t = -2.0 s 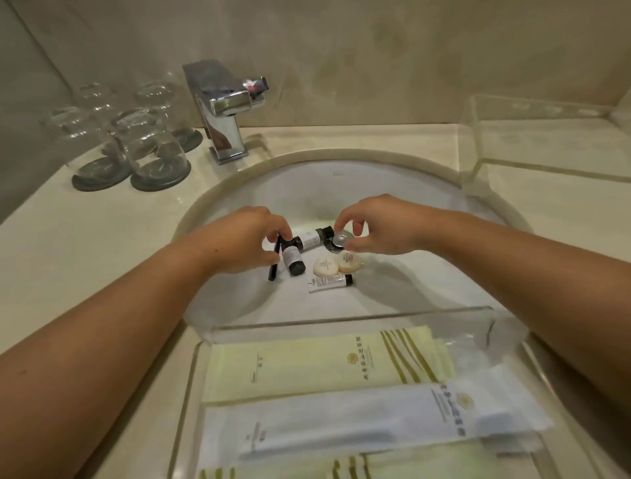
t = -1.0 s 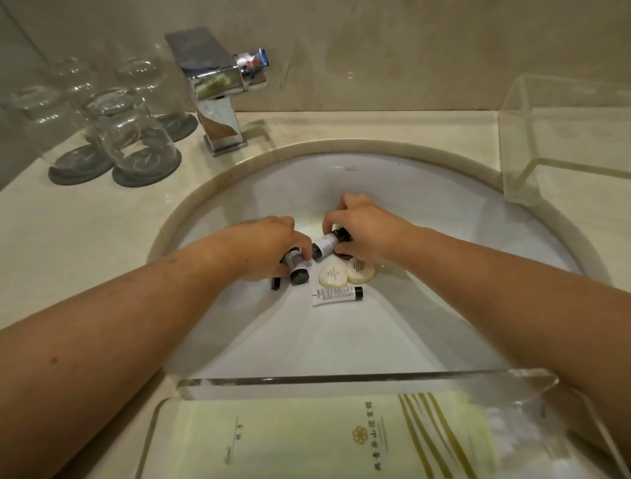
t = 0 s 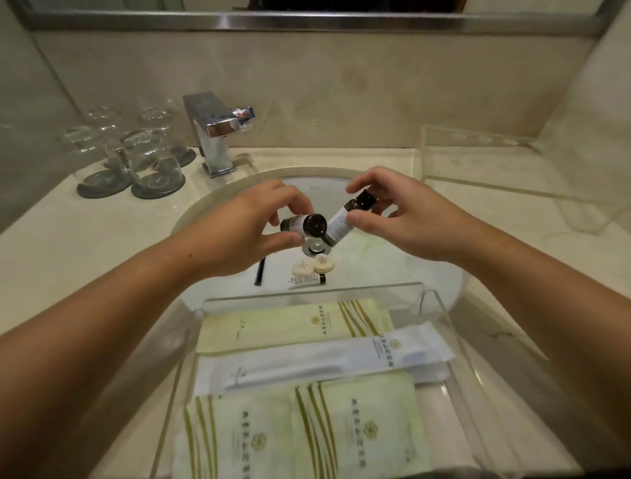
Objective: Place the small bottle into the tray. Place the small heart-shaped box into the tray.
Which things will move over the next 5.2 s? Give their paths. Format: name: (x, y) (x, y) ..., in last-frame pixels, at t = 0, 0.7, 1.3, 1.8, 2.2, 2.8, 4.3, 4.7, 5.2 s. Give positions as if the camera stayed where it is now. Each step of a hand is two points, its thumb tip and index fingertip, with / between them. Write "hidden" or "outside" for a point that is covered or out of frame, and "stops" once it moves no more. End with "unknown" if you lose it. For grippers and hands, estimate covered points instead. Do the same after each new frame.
small dark bottle with white label: (304, 225) (414, 384) (425, 419) (430, 417) (429, 417) (429, 434) stops
small dark bottle with white label: (344, 220) (467, 383) (465, 424) (468, 417) (467, 417) (469, 437) stops
left hand: (304, 240)/(310, 216) (394, 399)/(428, 369) (415, 473)/(448, 422) outside/(410, 437) outside/(401, 446) (377, 439)/(388, 395) (294, 269)/(309, 258) (299, 275)/(309, 261) (304, 276)/(309, 258)
right hand: (348, 214)/(347, 193) (457, 371)/(441, 327) (458, 410)/(428, 359) outside/(396, 358) outside/(398, 361) (433, 396)/(393, 308) (326, 271)/(307, 256) (328, 272)/(314, 258) (321, 266)/(317, 251)

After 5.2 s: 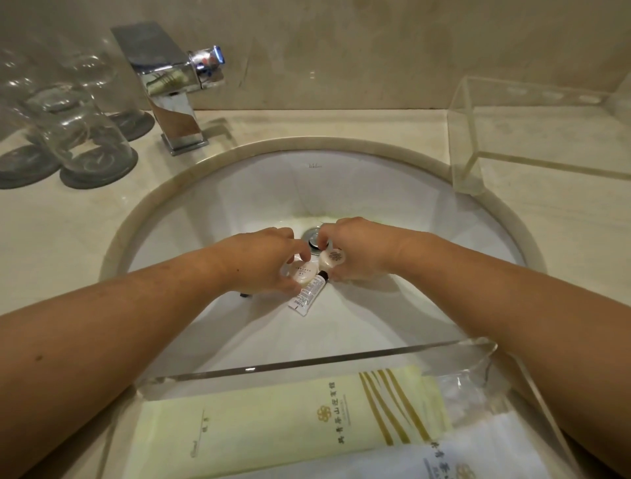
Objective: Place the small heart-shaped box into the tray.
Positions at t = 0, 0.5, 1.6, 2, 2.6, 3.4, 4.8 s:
small heart-shaped box: (306, 272) (302, 266) (281, 395) outside outside outside outside
small heart-shaped box: (333, 258) (337, 246) (378, 412) outside outside outside outside
left hand: (304, 284)/(310, 259) (306, 277)/(298, 253) outside/(296, 383) outside unknown
right hand: (326, 271)/(320, 248) (327, 263)/(330, 239) outside/(388, 445) outside outside outside (329, 268)/(319, 263)

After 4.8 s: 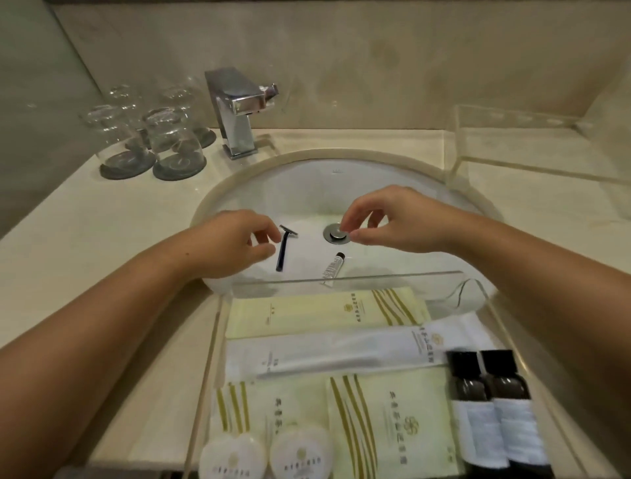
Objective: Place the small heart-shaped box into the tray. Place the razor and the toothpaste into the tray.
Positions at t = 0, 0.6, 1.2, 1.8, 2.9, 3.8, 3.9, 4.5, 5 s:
dark blue razor: (283, 249) (284, 246) (303, 257) (309, 236) (282, 351) (253, 348) (253, 347) (287, 337) (287, 337)
small white toothpaste tube: (333, 270) (331, 268) (345, 266) (359, 221) (314, 382) (267, 367) stops
clear acrylic tray with packets: (365, 380) (365, 380) (365, 380) (365, 380) (365, 380) (365, 380) (365, 380) (365, 380) (351, 360)
left hand: (274, 245)/(282, 240) (292, 255)/(269, 252) (281, 260)/(277, 264) (298, 248)/(297, 231) (250, 377)/(266, 361) (245, 396)/(251, 357) (244, 394)/(251, 358) outside/(225, 337) outside/(247, 370)
right hand: (350, 235)/(343, 232) (342, 271)/(326, 258) (350, 271)/(344, 259) (361, 231)/(361, 222) (323, 410)/(314, 379) (264, 395)/(249, 365) (267, 396)/(248, 362) (405, 451)/(394, 317) outside/(482, 325)

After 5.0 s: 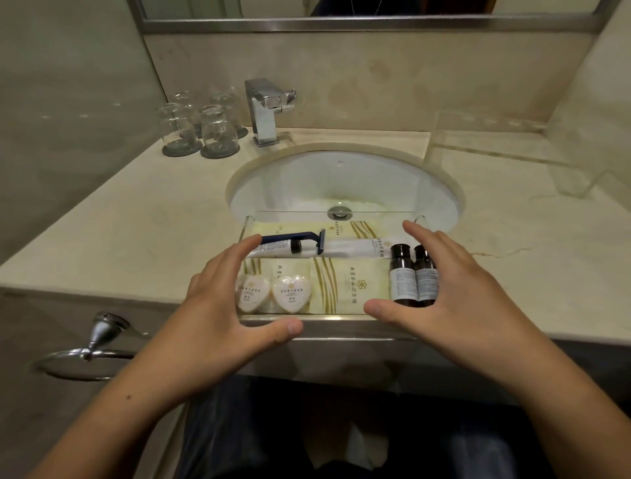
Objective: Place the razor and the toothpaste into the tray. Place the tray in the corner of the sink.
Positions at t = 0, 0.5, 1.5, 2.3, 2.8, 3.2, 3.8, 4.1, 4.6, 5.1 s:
small dark bottle with white label: (402, 277) (427, 272) (563, 221) (557, 208) (548, 203) (545, 201) (545, 197) (545, 193) (542, 189) (541, 186)
small dark bottle with white label: (426, 278) (451, 278) (589, 226) (581, 212) (569, 208) (566, 206) (564, 203) (566, 198) (562, 197) (562, 189)
small heart-shaped box: (251, 291) (280, 264) (438, 190) (439, 185) (437, 174) hidden hidden hidden (439, 163) (440, 160)
small heart-shaped box: (292, 292) (318, 268) (467, 198) (466, 192) (463, 184) (463, 181) (463, 177) (463, 175) (462, 170) (463, 167)
dark blue razor: (292, 237) (323, 219) (471, 167) (468, 161) (466, 154) (469, 154) (469, 154) (465, 153) (466, 146) (464, 144)
small white toothpaste tube: (277, 248) (308, 227) (458, 171) (453, 165) (454, 158) (462, 160) (460, 158) (461, 154) (458, 152) (459, 148)
clear acrylic tray with packets: (333, 272) (356, 258) (494, 204) (492, 196) (487, 191) (488, 188) (486, 184) (488, 181) (485, 177) (486, 172)
left hand: (300, 333)/(263, 228) (333, 302)/(303, 204) (474, 197)/(456, 154) (470, 187)/(453, 149) (470, 173)/(454, 143) (487, 163)/(473, 149) (487, 162)/(469, 137) (476, 187)/(463, 155) (469, 184)/(449, 135) (471, 179)/(446, 132)
right hand: (366, 312)/(402, 214) (393, 329)/(419, 209) (538, 234)/(570, 175) (532, 223)/(560, 168) (520, 211)/(551, 164) (518, 207)/(552, 163) (516, 206)/(552, 159) (520, 201)/(554, 167) (519, 194)/(552, 162) (522, 188)/(556, 161)

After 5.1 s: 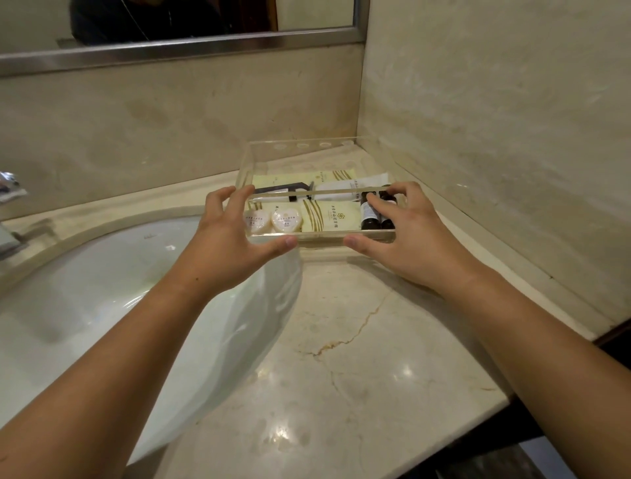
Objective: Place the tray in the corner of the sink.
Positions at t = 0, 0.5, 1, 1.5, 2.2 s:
small dark bottle with white label: (370, 212) (365, 191) (359, 173) (358, 170) (357, 152)
small dark bottle with white label: (387, 212) (382, 190) (375, 172) (374, 170) (372, 149)
small heart-shaped box: (256, 220) (260, 205) (261, 184) (260, 183) (279, 177)
small heart-shaped box: (286, 219) (289, 203) (288, 184) (288, 181) (303, 173)
dark blue razor: (282, 187) (282, 173) (282, 160) (281, 159) (285, 154)
small white toothpaste tube: (276, 196) (278, 179) (278, 166) (277, 164) (284, 159)
clear acrylic tray with packets: (318, 205) (316, 190) (313, 174) (314, 172) (320, 163)
left hand: (295, 240)/(252, 183) (298, 218)/(251, 178) (298, 199)/(249, 183) (242, 191)/(242, 183) (261, 195)/(270, 177)
right hand: (348, 238)/(371, 191) (345, 214)/(383, 168) (339, 198)/(379, 176) (307, 195)/(366, 177) (320, 174)/(361, 160)

